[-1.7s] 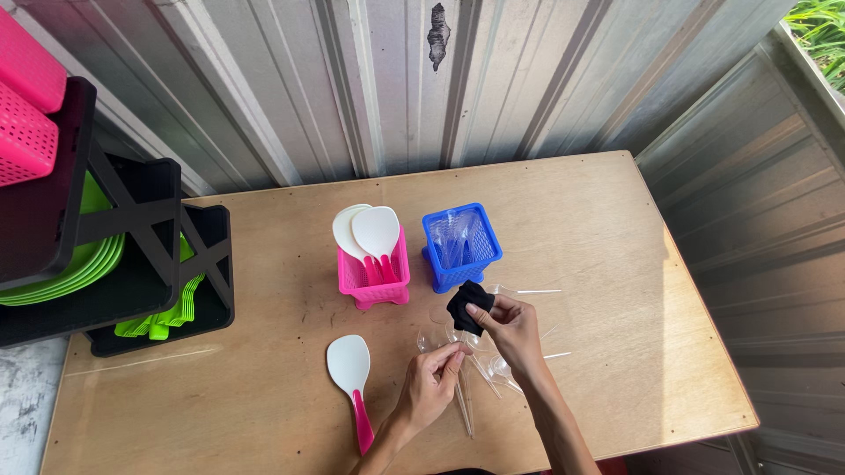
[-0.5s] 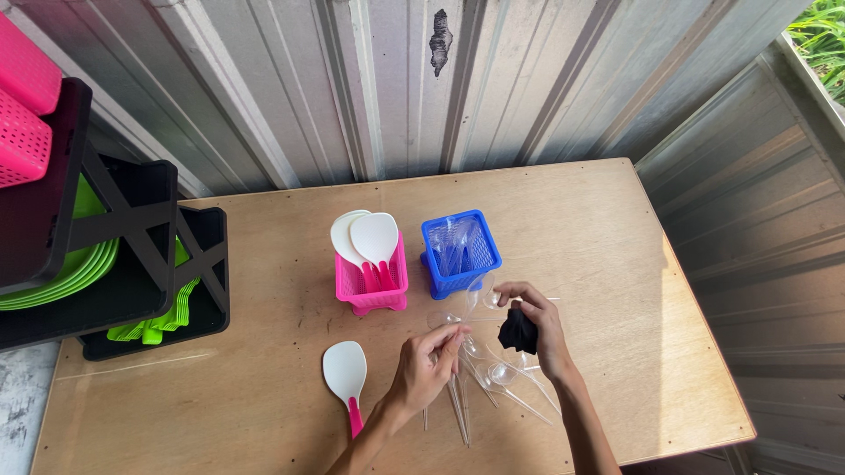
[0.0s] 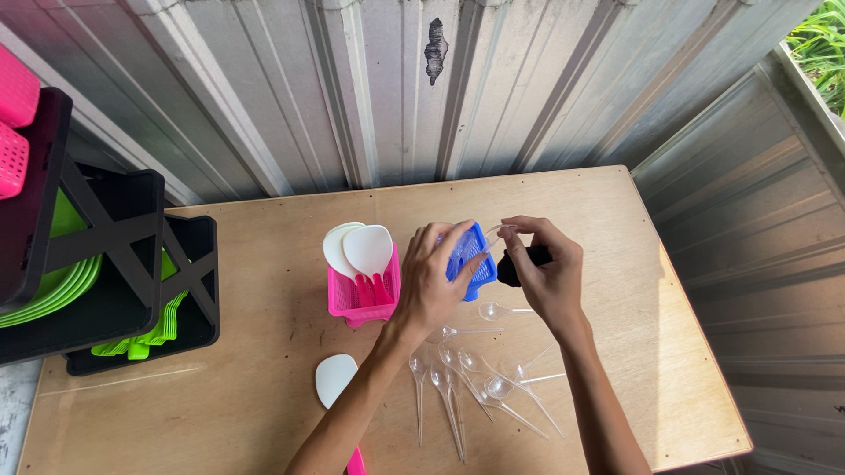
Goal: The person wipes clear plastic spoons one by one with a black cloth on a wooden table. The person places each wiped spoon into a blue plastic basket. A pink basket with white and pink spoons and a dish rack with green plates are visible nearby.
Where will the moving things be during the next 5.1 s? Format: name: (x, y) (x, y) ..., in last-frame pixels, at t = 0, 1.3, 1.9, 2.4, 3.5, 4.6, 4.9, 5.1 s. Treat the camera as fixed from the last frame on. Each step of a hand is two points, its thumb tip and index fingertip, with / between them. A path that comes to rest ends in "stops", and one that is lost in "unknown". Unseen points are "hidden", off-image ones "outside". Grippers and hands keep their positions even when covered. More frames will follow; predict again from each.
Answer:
black cloth: (518, 264) (496, 269) (561, 383) (563, 409) (486, 394) (488, 366) (511, 350) (481, 351)
clear plastic spoon: (485, 245) (459, 245) hidden hidden hidden hidden hidden hidden
clear plastic spoon: (535, 397) (535, 397) (535, 397) (536, 368) (475, 313) (482, 327) (483, 338) (483, 327)
left hand: (483, 260)/(467, 223) (460, 251)/(454, 237) (516, 337)/(510, 327) (519, 352)/(518, 334) (478, 352)/(485, 352) (472, 365)/(451, 369) (463, 362)/(463, 365) (475, 363)/(478, 363)
right hand: (504, 235)/(505, 223) (474, 250)/(479, 230) (537, 357)/(543, 354) (546, 385)/(549, 378) (470, 407)/(488, 343) (497, 359)/(483, 342) (526, 351)/(518, 329) (519, 366)/(493, 332)

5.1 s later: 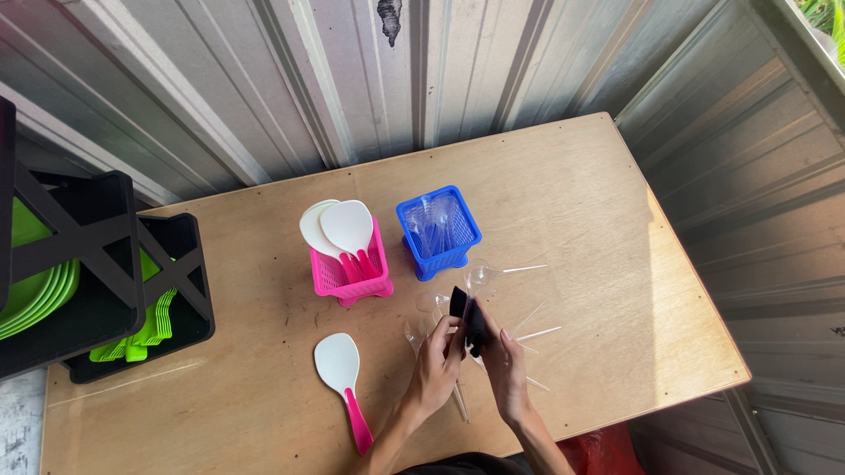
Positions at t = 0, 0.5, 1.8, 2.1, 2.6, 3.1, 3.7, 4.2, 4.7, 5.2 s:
black cloth: (467, 321) (470, 322) (482, 310) (466, 321) (474, 305) (462, 308) (472, 308) (466, 312) (460, 320) (459, 323)
clear plastic spoon: (469, 297) (473, 308) (490, 296) (481, 288) (485, 290) (476, 297) (476, 308) (472, 315) hidden hidden
left hand: (464, 333)/(467, 333) (469, 341)/(472, 347) (462, 352)/(465, 369) (463, 347)/(464, 360) (465, 345)/(465, 358) (462, 344)/(466, 357) (462, 352)/(471, 360) (459, 348)/(465, 354) stops
right hand: (505, 330)/(479, 300) (479, 315)/(470, 317) (495, 308)/(475, 301) (476, 311)/(458, 312) (487, 294)/(468, 296) (469, 305)/(461, 298) (477, 302)/(474, 297) (469, 304)/(464, 300) (460, 310)/(454, 315) (454, 315)/(451, 313)

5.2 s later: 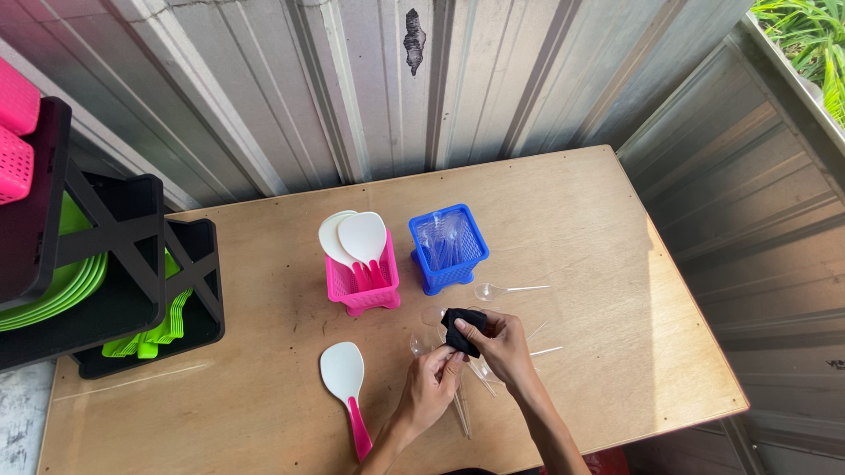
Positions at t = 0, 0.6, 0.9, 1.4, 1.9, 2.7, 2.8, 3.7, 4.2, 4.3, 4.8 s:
black cloth: (463, 331) (467, 309) (491, 291) (509, 286) (493, 233) (498, 237) (523, 245) (522, 345) (487, 383) (499, 378) (491, 362)
clear plastic spoon: hidden (468, 322) (457, 330) (477, 258) (459, 228) hidden hidden hidden hidden hidden hidden
clear plastic spoon: hidden hidden (488, 349) (488, 349) (488, 349) (488, 349) (488, 349) (493, 326) (454, 336) (451, 335) (461, 340)
left hand: (462, 356)/(467, 361) (458, 349)/(462, 357) (453, 350)/(459, 356) (452, 274)/(461, 268) (452, 232)/(439, 205) (433, 242)/(424, 222) (438, 254)/(429, 238) (476, 342)/(470, 320) (453, 338)/(468, 339) (446, 336)/(461, 346) (456, 354)/(463, 372)
right hand: (460, 323)/(456, 322) (469, 303)/(466, 307) (504, 282)/(490, 279) (497, 259)/(493, 240) (470, 217)/(471, 209) (479, 228)/(476, 216) (507, 231)/(504, 224) (500, 340)/(504, 341) (478, 357)/(474, 343) (503, 348)/(482, 334) (511, 343)/(475, 321)

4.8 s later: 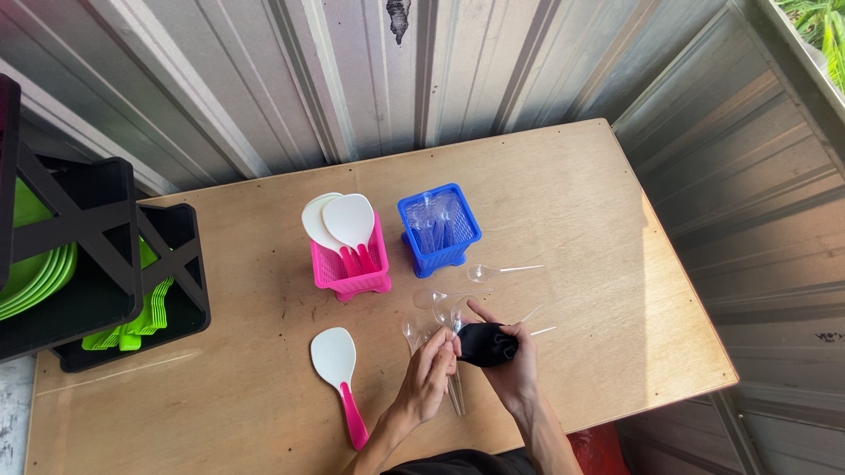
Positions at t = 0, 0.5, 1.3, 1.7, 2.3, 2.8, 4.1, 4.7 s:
black cloth: (486, 344) (474, 334) (464, 335) (471, 318) (489, 306) (460, 315) (456, 307) (467, 296)
clear plastic spoon: (454, 325) (469, 319) (462, 302) (473, 296) (481, 316) (479, 284) (479, 280) (480, 290)
left hand: (450, 338)/(457, 355) (472, 348)/(474, 351) (453, 333)/(471, 333) (462, 331)/(466, 349) (467, 347)/(478, 361) (460, 334)/(461, 351) (458, 334)/(457, 355) (462, 348)/(459, 367)
right hand: (506, 325)/(469, 304) (500, 328)/(489, 281) (480, 332)/(463, 321) (478, 323)/(486, 295) (495, 305)/(486, 300) (465, 320)/(455, 320) (462, 307)/(443, 306) (473, 293)/(458, 297)

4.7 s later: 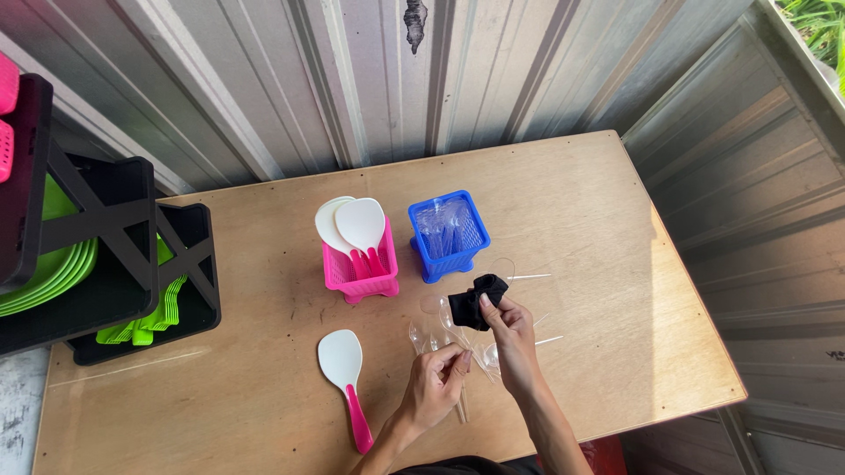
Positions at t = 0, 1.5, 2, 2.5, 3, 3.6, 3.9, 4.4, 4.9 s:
black cloth: (475, 302) (492, 301) (505, 292) (475, 315) (527, 276) (518, 304) (520, 245) (479, 244) (474, 245)
clear plastic spoon: (490, 297) (482, 329) (488, 327) (477, 315) (484, 342) (490, 272) (484, 227) (457, 227) (453, 225)
left hand: (469, 354)/(466, 373) (469, 358)/(473, 367) (472, 360)/(475, 366) (464, 355)/(468, 361) (472, 376)/(471, 389) (471, 303)/(474, 301) (481, 258)/(469, 229) (451, 225)/(448, 214) (445, 227)/(443, 216)
right hand: (482, 299)/(466, 303) (489, 299)/(493, 293) (501, 293)/(502, 283) (473, 314)/(470, 308) (523, 273)/(527, 262) (515, 265)/(510, 251) (505, 212)/(505, 207) (466, 221)/(464, 218) (460, 226)/(461, 211)

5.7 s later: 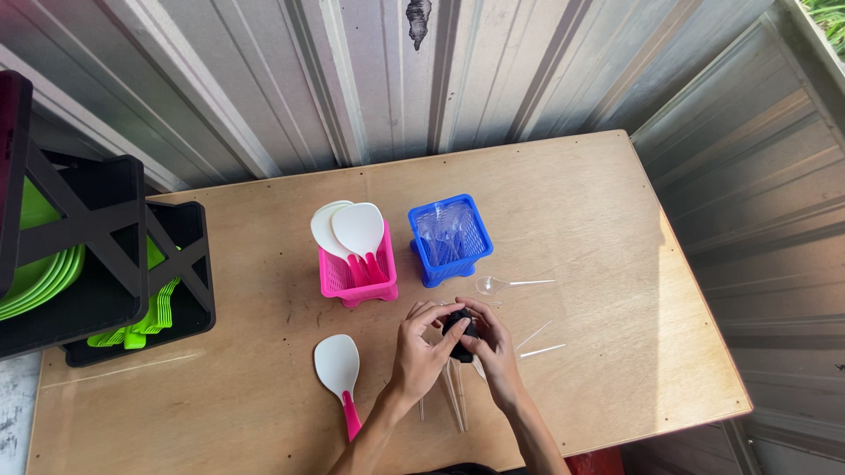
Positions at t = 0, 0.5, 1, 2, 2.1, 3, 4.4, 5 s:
black cloth: (461, 335) (465, 340) (470, 351) (477, 365) (471, 372) (459, 361) (450, 391) (447, 376)
left hand: (465, 323)/(461, 306) (471, 343)/(458, 299) (444, 340)/(450, 327) (445, 335)/(448, 354) (445, 353)/(439, 325) (432, 364)/(435, 338) (426, 332)/(445, 355) (418, 330)/(450, 319)
right hand: (460, 338)/(458, 299) (498, 329)/(473, 329) (502, 331)/(482, 354) (517, 341)/(497, 331) (511, 336)/(504, 311) (482, 371)/(480, 345) (462, 361)/(448, 363) (448, 360)/(453, 350)

